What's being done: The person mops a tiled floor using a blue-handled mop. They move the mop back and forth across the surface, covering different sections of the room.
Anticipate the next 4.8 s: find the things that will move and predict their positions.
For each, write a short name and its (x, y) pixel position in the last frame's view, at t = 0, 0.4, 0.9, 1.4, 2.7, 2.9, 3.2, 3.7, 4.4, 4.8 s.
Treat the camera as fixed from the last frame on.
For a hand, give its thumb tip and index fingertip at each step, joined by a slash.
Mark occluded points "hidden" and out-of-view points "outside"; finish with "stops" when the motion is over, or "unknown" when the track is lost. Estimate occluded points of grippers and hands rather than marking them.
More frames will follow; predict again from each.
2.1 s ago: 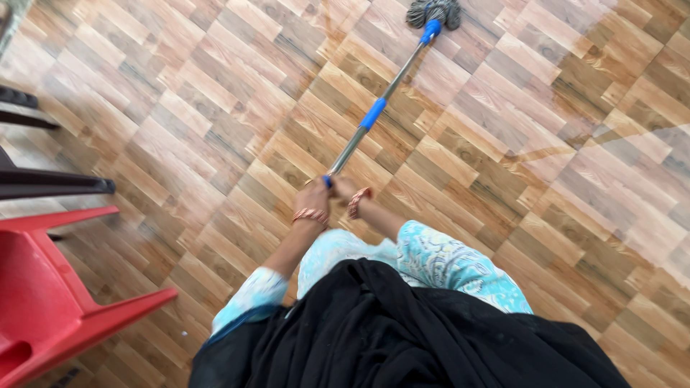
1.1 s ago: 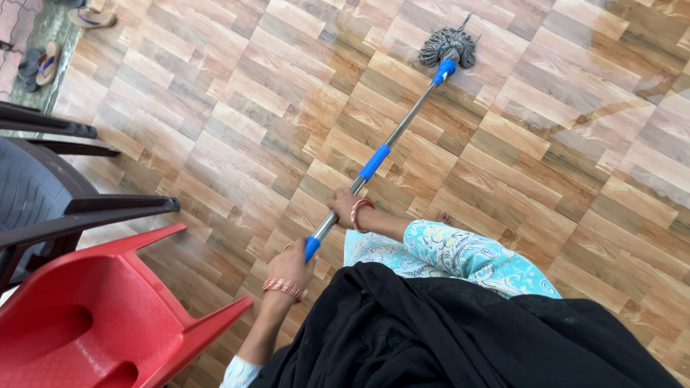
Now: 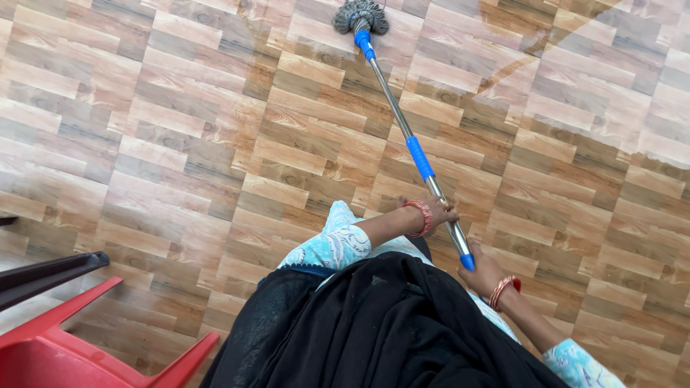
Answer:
blue-handled string mop: (419, 158) (407, 120) (413, 140) (414, 152) (432, 137) (426, 120) (397, 87) (363, 89) (325, 159) (321, 107)
left hand: (431, 227)/(458, 216) (430, 211)/(447, 182) (464, 210)/(470, 200) (473, 225)/(481, 205) (491, 202)/(495, 193) (475, 185)/(481, 173) (432, 156)/(434, 135) (403, 164)/(385, 146) (354, 238)/(334, 228) (345, 171)/(331, 164)
right hand: (459, 268)/(469, 238) (448, 211)/(450, 184) (484, 229)/(480, 201) (498, 238)/(489, 203) (509, 220)/(504, 208) (486, 204)/(488, 195) (434, 161)/(435, 150) (389, 145)/(384, 155) (339, 226)/(342, 236) (346, 155)/(342, 141)

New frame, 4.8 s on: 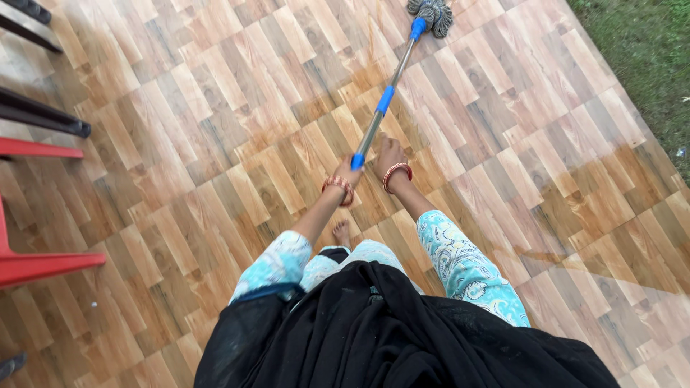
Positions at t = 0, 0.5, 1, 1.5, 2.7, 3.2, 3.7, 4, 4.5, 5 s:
blue-handled string mop: (385, 100) (360, 185) (376, 149) (377, 145) (394, 89) (422, 112) (418, 98) (422, 94) (404, 135) (403, 119)
left hand: (364, 166)/(356, 152) (301, 285)/(299, 255) (328, 225)/(326, 208) (336, 228)/(336, 214) (364, 155)/(372, 165) (412, 202)/(425, 180) (405, 178)/(422, 166) (418, 182)/(437, 168) (420, 219)/(444, 203) (422, 201)/(439, 184)
right hand: (375, 153)/(380, 140) (320, 250)/(313, 238) (342, 206)/(335, 193) (345, 209)/(341, 201) (365, 148)/(362, 164) (411, 199)/(410, 201) (404, 186)/(411, 183) (415, 183)/(420, 181) (429, 231)/(436, 219) (426, 211)/(433, 203)

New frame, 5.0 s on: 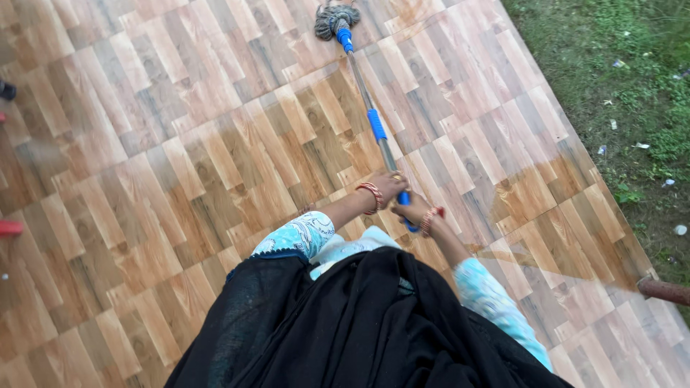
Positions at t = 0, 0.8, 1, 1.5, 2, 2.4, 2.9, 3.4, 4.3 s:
blue-handled string mop: (376, 125) (364, 123) (357, 106) (389, 163) (373, 138) (376, 162) (287, 167) (298, 183) (267, 197)
left hand: (389, 201)/(405, 186) (376, 199)/(391, 188) (367, 186)/(381, 164) (426, 251)/(447, 232) (391, 212)/(402, 190) (410, 238)/(420, 220) (323, 243)/(322, 219) (325, 264)/(310, 254) (271, 277)/(258, 268)
right hand: (391, 208)/(398, 202) (379, 209)/(385, 198) (366, 185)/(372, 181) (443, 265)/(447, 241) (392, 214)/(398, 201) (410, 244)/(407, 242) (318, 221)/(316, 225) (294, 243)/(296, 250) (278, 262)/(276, 253)

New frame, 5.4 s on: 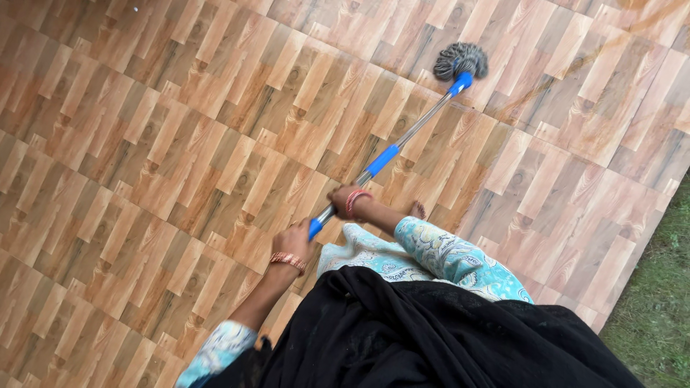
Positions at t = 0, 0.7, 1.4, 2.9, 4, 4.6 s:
blue-handled string mop: (383, 161) (461, 133) (540, 157) outside outside outside
left hand: (313, 238)/(308, 225) (388, 193)/(389, 185) (454, 210)/(450, 200) (607, 222)/(645, 228) (611, 273)/(662, 263) (594, 283)/(632, 289)
right hand: (339, 214)/(336, 204) (410, 180)/(413, 168) (466, 190)/(472, 175) (624, 232)/(624, 236) (634, 266)/(633, 268) (610, 273)/(607, 270)

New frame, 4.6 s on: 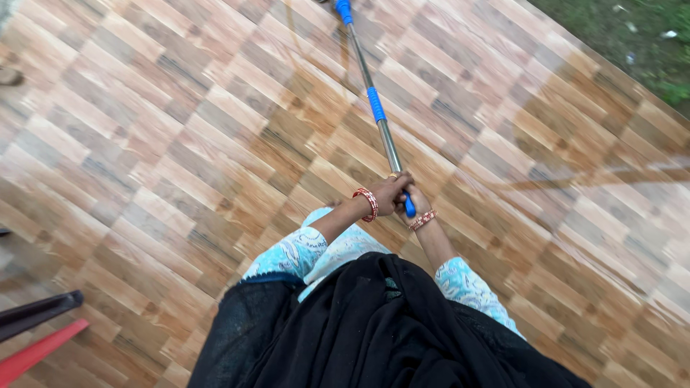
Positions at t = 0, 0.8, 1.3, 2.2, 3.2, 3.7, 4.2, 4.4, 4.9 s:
blue-handled string mop: (376, 105) (414, 142) (409, 80) (326, 128) (289, 208) (325, 135) (310, 139) (279, 170) (313, 99)
left hand: (402, 204)/(413, 180) (439, 267)/(455, 235) (395, 174)/(385, 148) (301, 230)/(292, 202) (223, 335)/(210, 302) (266, 228)/(262, 203) (242, 254)/(236, 232) (204, 293)/(191, 258) (256, 196)/(250, 165)
right hand: (403, 178)/(399, 181) (442, 227)/(438, 234) (396, 142)/(390, 148) (291, 208)/(299, 218) (249, 283)/(246, 273) (287, 188)/(283, 182) (269, 205)/(271, 201) (229, 246)/(233, 233) (275, 156)/(272, 148)

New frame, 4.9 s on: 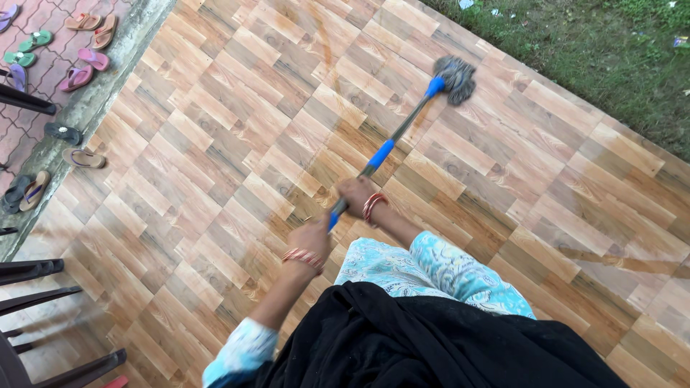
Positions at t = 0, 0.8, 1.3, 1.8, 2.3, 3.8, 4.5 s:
blue-handled string mop: (381, 154) (384, 203) (445, 162) (442, 164) (452, 180) (476, 236) (482, 195)
left hand: (328, 235)/(325, 208) (304, 285)/(305, 247) (389, 219)/(391, 205) (384, 227)/(385, 204) (393, 239)/(396, 209) (430, 317)/(467, 322) (445, 281)/(477, 275)
right hand: (344, 202)/(342, 196) (332, 247)/(336, 240) (405, 198)/(405, 189) (399, 205)/(402, 194) (404, 211)/(410, 205) (449, 350)/(456, 337) (460, 278)/(461, 278)

